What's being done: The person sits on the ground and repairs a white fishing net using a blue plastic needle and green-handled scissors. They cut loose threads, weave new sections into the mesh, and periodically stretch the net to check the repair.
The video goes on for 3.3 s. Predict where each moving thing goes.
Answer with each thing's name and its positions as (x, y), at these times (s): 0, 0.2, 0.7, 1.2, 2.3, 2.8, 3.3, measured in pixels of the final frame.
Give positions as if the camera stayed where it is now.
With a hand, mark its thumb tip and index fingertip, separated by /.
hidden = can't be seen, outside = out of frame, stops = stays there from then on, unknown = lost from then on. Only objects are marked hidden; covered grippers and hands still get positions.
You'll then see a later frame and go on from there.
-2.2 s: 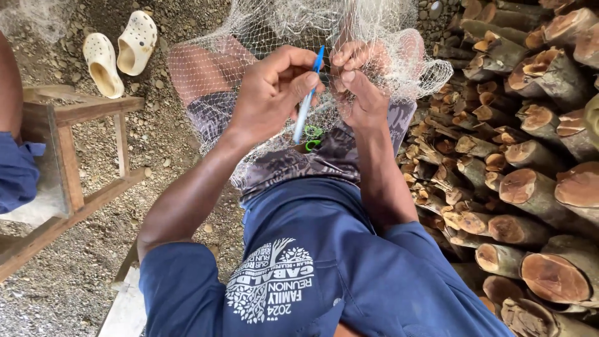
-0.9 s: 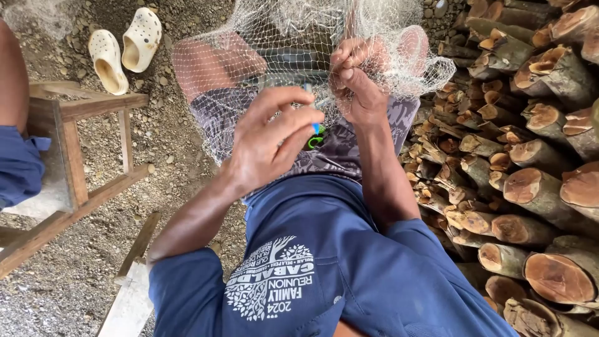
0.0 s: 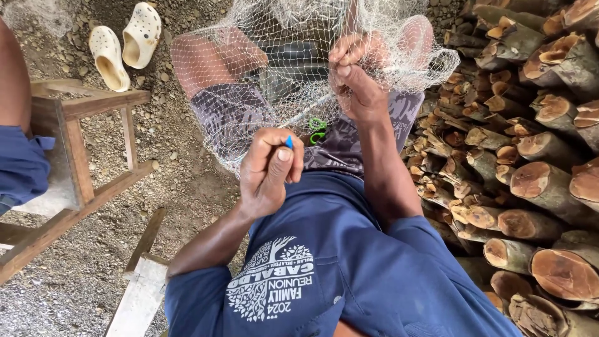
white fishing net: (314, 67) (312, 70) (311, 69) (324, 81) (318, 67) (314, 68) (320, 80)
blue plastic netting needle: (288, 145) (304, 146) (295, 131) (297, 63) (395, 151) (416, 194) (315, 21)
left hand: (286, 151)/(295, 148) (299, 154)/(312, 152) (292, 134)/(301, 132) (314, 61)/(334, 58) (418, 185)/(416, 173) (449, 233)/(440, 228) (324, 21)/(341, 23)
right hand: (342, 69)/(339, 68) (343, 81)/(336, 77) (348, 70)/(341, 73) (382, 53)/(368, 44) (372, 59)/(358, 58) (360, 77)/(361, 55) (380, 57)/(364, 61)

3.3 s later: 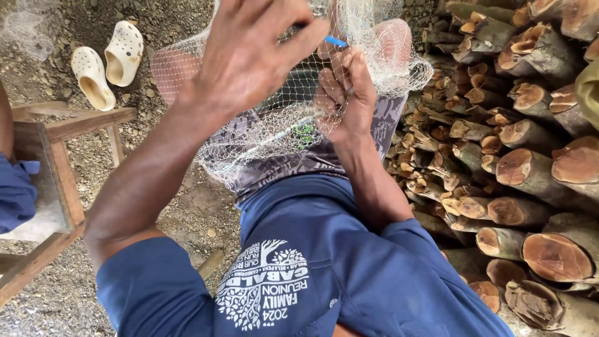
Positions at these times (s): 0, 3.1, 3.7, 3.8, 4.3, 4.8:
white fishing net: (301, 84) (304, 83) (300, 78) (252, 71) (306, 92) (263, 69)
blue plastic netting needle: (290, 28) hidden (388, 165) (356, 51) (286, 48) (330, 58)
left hand: (300, 27)/(315, 28) (438, 18)/(379, 75) (413, 211)/(432, 157) (401, 104)/(388, 80) (313, 54)/(322, 49) (363, 71)/(357, 60)
right hand: (357, 58)/(343, 63) (359, 73)/(345, 78) (363, 69)/(346, 79) (359, 66)/(347, 79) (359, 65)/(341, 76) (327, 74)/(323, 58)

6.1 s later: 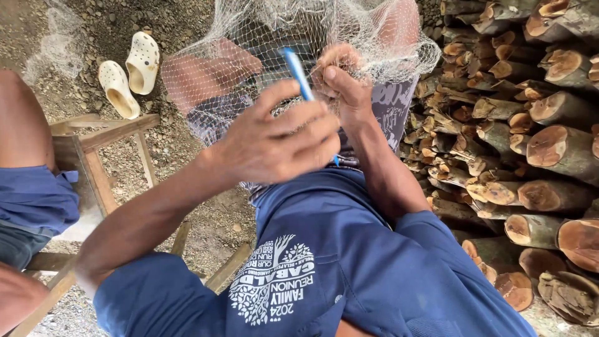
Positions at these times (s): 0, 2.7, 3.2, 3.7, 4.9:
white fishing net: (281, 61) (302, 89) (304, 79) (248, 69) (292, 50)
blue plastic netting needle: (312, 105) (277, 30) (285, 47) (304, 45) (294, 90)
left hand: (337, 133)/(336, 136) (299, 30)/(315, 23) (310, 46)/(312, 37) (335, 56)/(334, 27) (323, 100)/(336, 102)
right hand: (327, 76)/(324, 70) (356, 46)/(347, 71) (346, 49)/(336, 59) (339, 53)/(324, 61) (324, 68)/(324, 72)

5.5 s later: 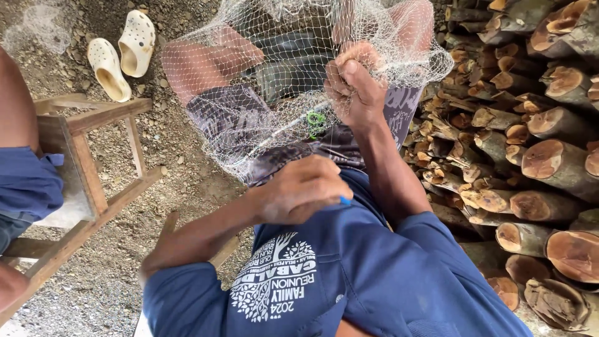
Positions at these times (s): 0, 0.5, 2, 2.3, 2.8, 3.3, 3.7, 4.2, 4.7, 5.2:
white fishing net: (304, 70) (304, 73) (305, 70) (306, 69) (301, 73) (309, 74) (319, 61) (317, 92) (314, 81) (313, 80)
blue plastic netting needle: (337, 198) (355, 172) (369, 219) stops
green-handled scissors: (315, 124) (315, 124) hidden hidden (301, 172) (257, 167) (293, 87) (302, 78) (285, 62) (300, 59)
left hand: (336, 196)/(349, 194) (353, 175)/(364, 173) (310, 119)/(325, 102) (306, 147)/(298, 139) (288, 180)/(301, 166) (259, 184)/(262, 159) (286, 86)/(287, 63) (290, 73)/(294, 53) (268, 70)/(276, 33) (278, 56)/(293, 34)
right hand: (346, 67)/(338, 72) (341, 63)/(343, 65) (371, 57)/(356, 72) (374, 56)/(356, 72) (359, 60)/(341, 57) (355, 68)/(342, 77) (359, 72)/(340, 77) (355, 77)/(340, 66) (352, 65)/(339, 55) (348, 71)/(329, 76)

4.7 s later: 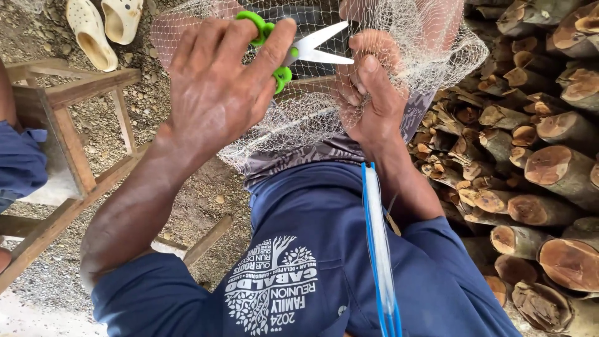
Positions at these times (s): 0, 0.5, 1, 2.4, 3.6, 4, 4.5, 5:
white fishing net: (323, 75) (322, 74) (321, 72) (313, 20) (342, 44) (327, 57) (327, 77) (314, 103)
green-handled scissors: (292, 51) (310, 51) (308, 51) hidden (319, 110) stops
left hand: (272, 58)/(285, 20) (285, 47)/(305, 24) (275, 43)/(300, 26) (341, 142)/(349, 118) (196, 103)/(209, 95) (211, 140)/(212, 135) (230, 152)/(236, 153) (174, 143)/(189, 120)
right hand: (367, 62)/(352, 47) (362, 68)/(339, 70) (359, 66)/(356, 87) (438, 6)/(423, 15) (580, 6)/outside outside outside (472, 74)/(465, 52)

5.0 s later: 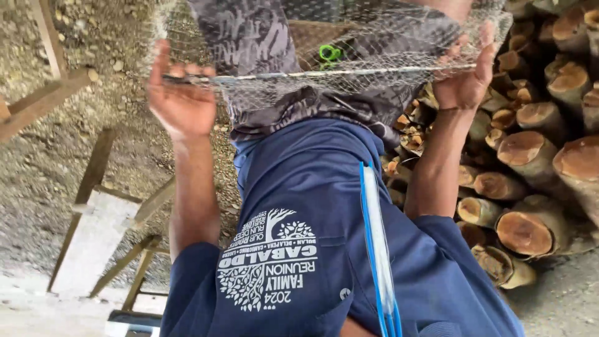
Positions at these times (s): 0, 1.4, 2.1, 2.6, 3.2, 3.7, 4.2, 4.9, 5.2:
white fishing net: (328, 47) (335, 46) (313, 42) (338, 50) (326, 47) (337, 55) (338, 52) (299, 67) (302, 74)
left hand: (146, 70)/(165, 42) (146, 20)/(176, 28) (146, 33)/(165, 37) (212, 73)/(232, 51) (155, 30)/(170, 49) (167, 56)/(182, 46) (211, 51)/(234, 70) (82, 63)/(108, 38) (101, 93)/(119, 35)
right hand: (490, 46)/(486, 20) (423, 63)/(414, 61) (401, 39)/(374, 18) (407, 56)/(399, 56) (401, 50)/(389, 49) (394, 60)/(382, 69) (365, 66)/(346, 70) (429, 58)/(413, 58) (440, 67)/(416, 46)

